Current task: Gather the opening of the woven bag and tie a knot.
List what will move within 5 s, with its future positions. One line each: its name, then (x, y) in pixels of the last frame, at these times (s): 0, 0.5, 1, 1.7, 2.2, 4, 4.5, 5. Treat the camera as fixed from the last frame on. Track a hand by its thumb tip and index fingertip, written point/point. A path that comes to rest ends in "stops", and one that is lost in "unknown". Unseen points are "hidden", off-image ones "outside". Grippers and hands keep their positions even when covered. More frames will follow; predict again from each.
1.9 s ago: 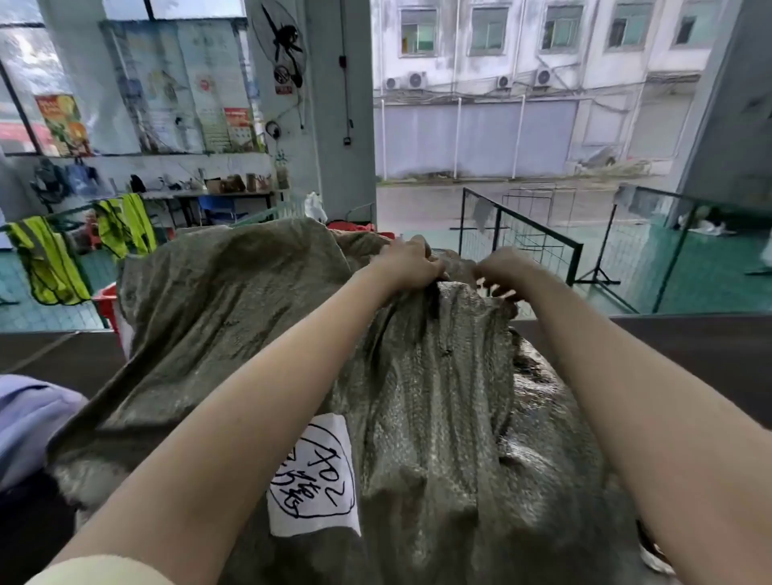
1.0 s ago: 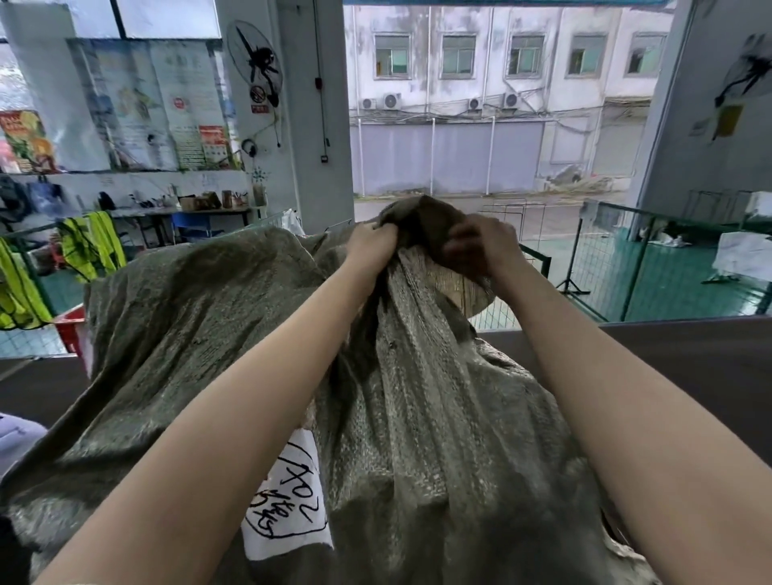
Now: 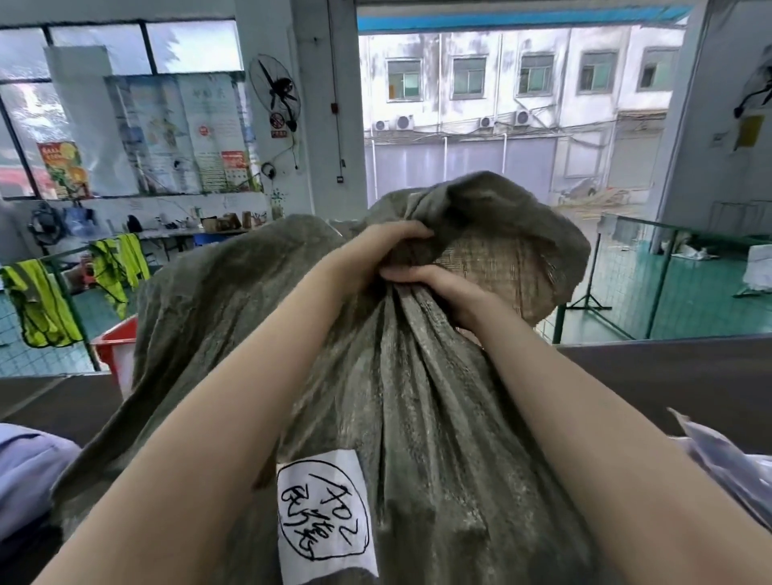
gray-green woven bag: (386, 404) (392, 402) (396, 389) (394, 379) (397, 379) (388, 371) (386, 380) (401, 409)
left hand: (432, 235)/(436, 245) (396, 248)/(380, 265) (433, 191)/(437, 211) (379, 186)/(374, 200) (370, 149)/(376, 164) (329, 215)/(331, 237) (359, 180)/(376, 230) (411, 299)/(399, 295)
right hand: (381, 282)/(378, 288) (412, 241)/(405, 261) (382, 228)/(372, 217) (413, 186)/(387, 214) (390, 195)/(373, 196) (361, 228)/(347, 232) unknown

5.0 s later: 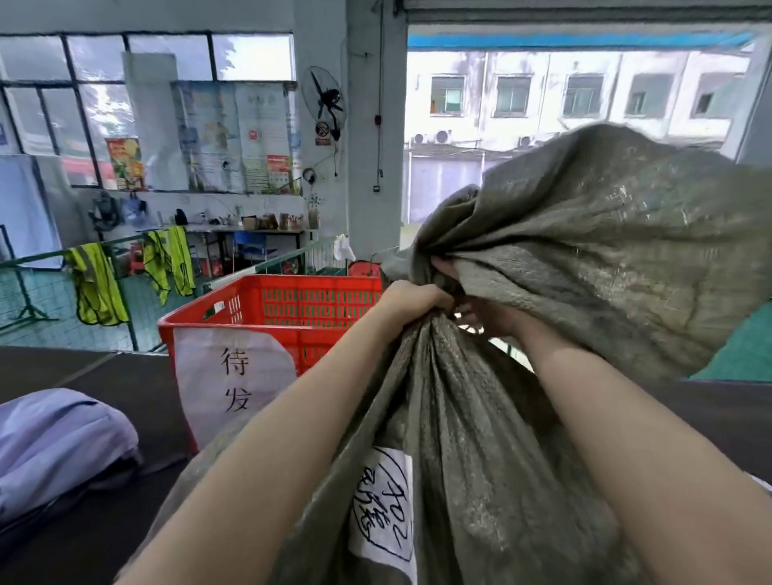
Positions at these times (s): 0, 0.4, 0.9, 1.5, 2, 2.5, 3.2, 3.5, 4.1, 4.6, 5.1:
gray-green woven bag: (440, 416) (469, 439) (451, 467) (438, 485) (450, 491) (441, 487) (445, 473) (446, 479) (406, 478) (420, 518) (439, 542)
left hand: (462, 310)/(448, 306) (460, 337)/(458, 343) (420, 365)/(421, 376) (435, 382)/(419, 374) (444, 386)/(439, 379) (451, 379)/(435, 360) (442, 331)/(429, 330) (451, 317)/(438, 313) (481, 351)/(458, 346) (505, 397)/(478, 385) (547, 458)/(516, 438)
right hand: (458, 313)/(442, 313) (531, 221)/(490, 246) (492, 335)/(488, 398) (451, 343)/(474, 345) (488, 331)/(497, 331) (442, 349)/(425, 336) (459, 355)/(468, 365) (445, 371)/(445, 362) (448, 394)/(428, 400) (475, 434)/(450, 431) (507, 485)/(494, 489)

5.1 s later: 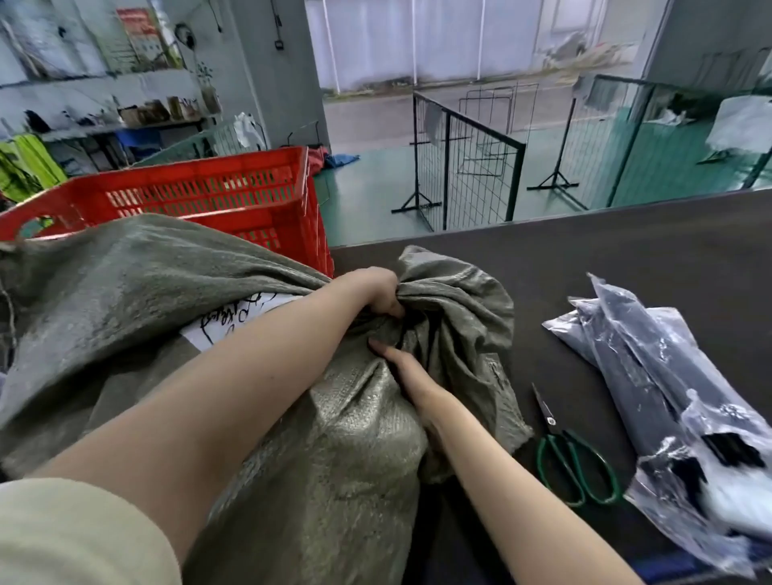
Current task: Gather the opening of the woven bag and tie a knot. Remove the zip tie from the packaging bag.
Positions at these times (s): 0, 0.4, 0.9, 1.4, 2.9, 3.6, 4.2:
gray-green woven bag: (302, 410) (264, 388) (256, 368) (276, 366) (341, 401) stops
black zip tie: hidden hidden hidden hidden hidden (611, 437) (629, 441)
left hand: (409, 313)/(386, 300) (453, 382)/(433, 367) (401, 403)/(384, 377) (483, 379)/(479, 320) (649, 427)/(669, 449) (564, 436)/(572, 447) (615, 446)/(616, 450)
right hand: (365, 346)/(350, 353) (470, 347)/(462, 346) (471, 358)/(474, 383) (505, 366)/(502, 373) (680, 426)/(679, 430) (583, 443)/(572, 457) (628, 430)/(624, 455)

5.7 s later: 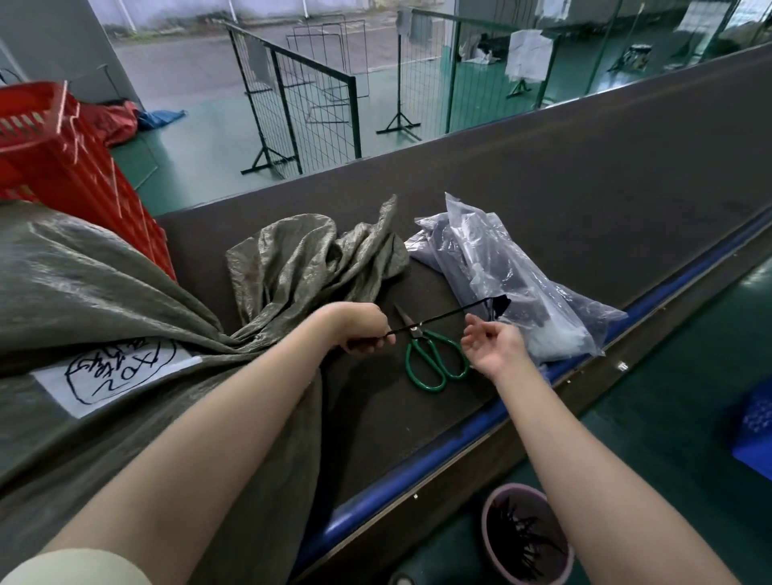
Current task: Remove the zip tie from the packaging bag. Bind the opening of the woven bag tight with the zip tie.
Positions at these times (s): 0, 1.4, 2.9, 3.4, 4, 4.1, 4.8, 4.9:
gray-green woven bag: (145, 380) (88, 386) (31, 416) (27, 412) (1, 405) outside outside outside
black zip tie: (428, 321) (405, 372) (261, 329) (241, 326) (292, 347) (293, 340) (306, 337) (306, 340)
left hand: (379, 329)/(391, 342) (289, 342)/(272, 294) (256, 306)/(246, 324) (227, 295)/(225, 311) (266, 247)/(278, 295) (285, 265)/(268, 304) (313, 320)/(291, 337) (315, 323)/(295, 339)
right hand: (475, 330)/(465, 318) (388, 349)/(387, 364) (278, 349)/(269, 354) (309, 378)/(297, 376) (295, 352)/(287, 345) (300, 350)/(293, 338) (305, 353)/(304, 338) (306, 355)/(304, 337)

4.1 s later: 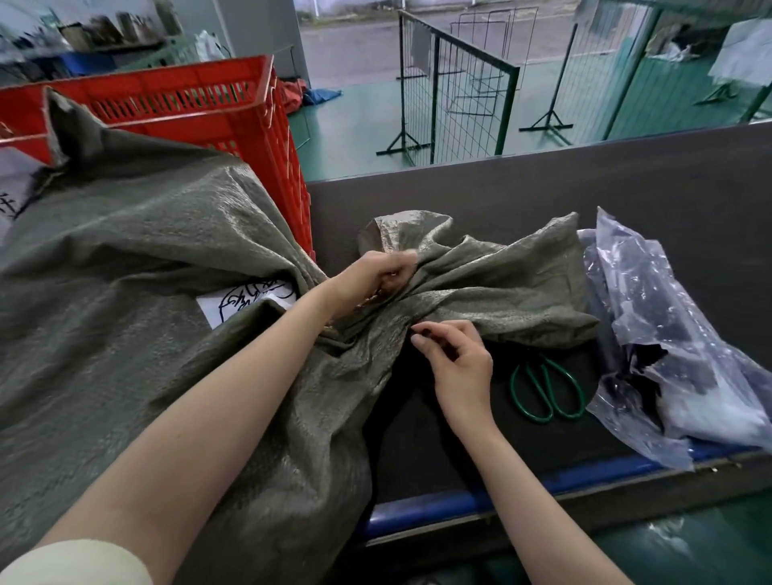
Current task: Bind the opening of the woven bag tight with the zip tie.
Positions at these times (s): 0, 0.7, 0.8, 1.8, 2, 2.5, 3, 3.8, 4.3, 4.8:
gray-green woven bag: (193, 320) (191, 324) (189, 328) (190, 324) (190, 324) (190, 324) (175, 331) (175, 339) (185, 338) (182, 340)
black zip tie: (410, 326) (423, 326) (422, 329) (421, 340) (426, 337) (412, 346) (403, 353) (403, 363) (401, 371) (396, 365)
left hand: (421, 251)/(396, 285) (432, 311)/(409, 322) (434, 315)/(412, 325) (438, 322)/(429, 338) (436, 347)/(431, 341) (409, 350)/(420, 340) (396, 352)/(403, 341) (404, 362)/(411, 346) (393, 358)/(399, 342) (391, 363)/(395, 345)
right hand: (413, 336)/(410, 324) (418, 341)/(423, 327) (419, 343)/(422, 326) (408, 343)/(415, 334) (409, 335)/(424, 339) (417, 339)/(409, 361) (413, 368)/(414, 390) (402, 366)/(404, 390) (400, 361)/(404, 392) (390, 368)/(396, 388)

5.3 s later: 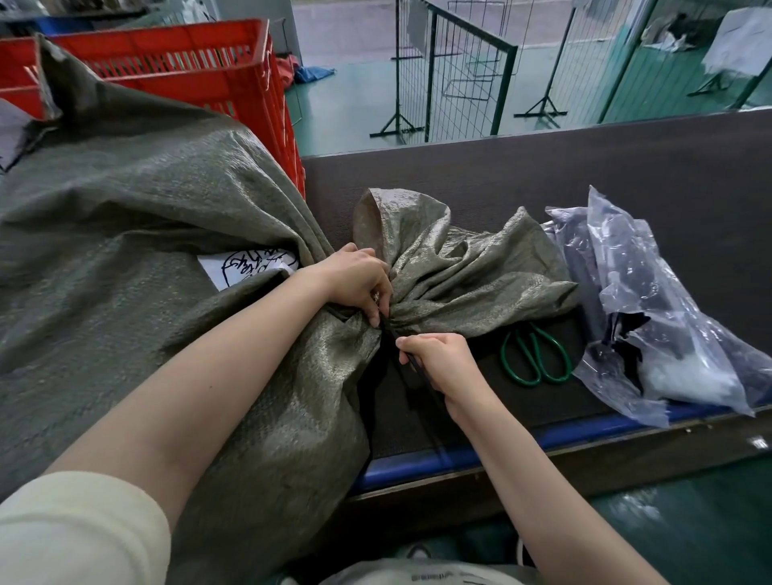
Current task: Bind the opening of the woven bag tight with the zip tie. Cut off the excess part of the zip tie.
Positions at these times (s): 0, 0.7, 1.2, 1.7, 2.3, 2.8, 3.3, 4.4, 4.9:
gray-green woven bag: (193, 289) (198, 291) (217, 286) (217, 286) (217, 286) (184, 282) (188, 286) (182, 282) (196, 293)
black zip tie: (396, 338) (396, 340) (418, 379) (428, 351) (400, 311) (385, 229) (389, 234) (373, 209) (453, 326)
green-handled scissors: (532, 349) (532, 349) (530, 349) (511, 383) (500, 346) (462, 307) (442, 306) (449, 306) (537, 335)
left hand: (384, 327)/(388, 311) (381, 327)/(388, 312) (467, 315)/(478, 327) (426, 315)/(428, 313) (406, 317)/(400, 311) (393, 274)/(377, 269) (398, 268)/(385, 263) (392, 242)/(390, 244) (471, 299)/(489, 305)
right hand: (394, 341)/(402, 362) (397, 346)/(404, 366) (526, 369)/(555, 351) (522, 398)/(535, 381) (479, 360)/(496, 346) (446, 330)/(467, 288) (426, 325)/(449, 296) (443, 308)/(460, 299) (527, 337)/(545, 349)

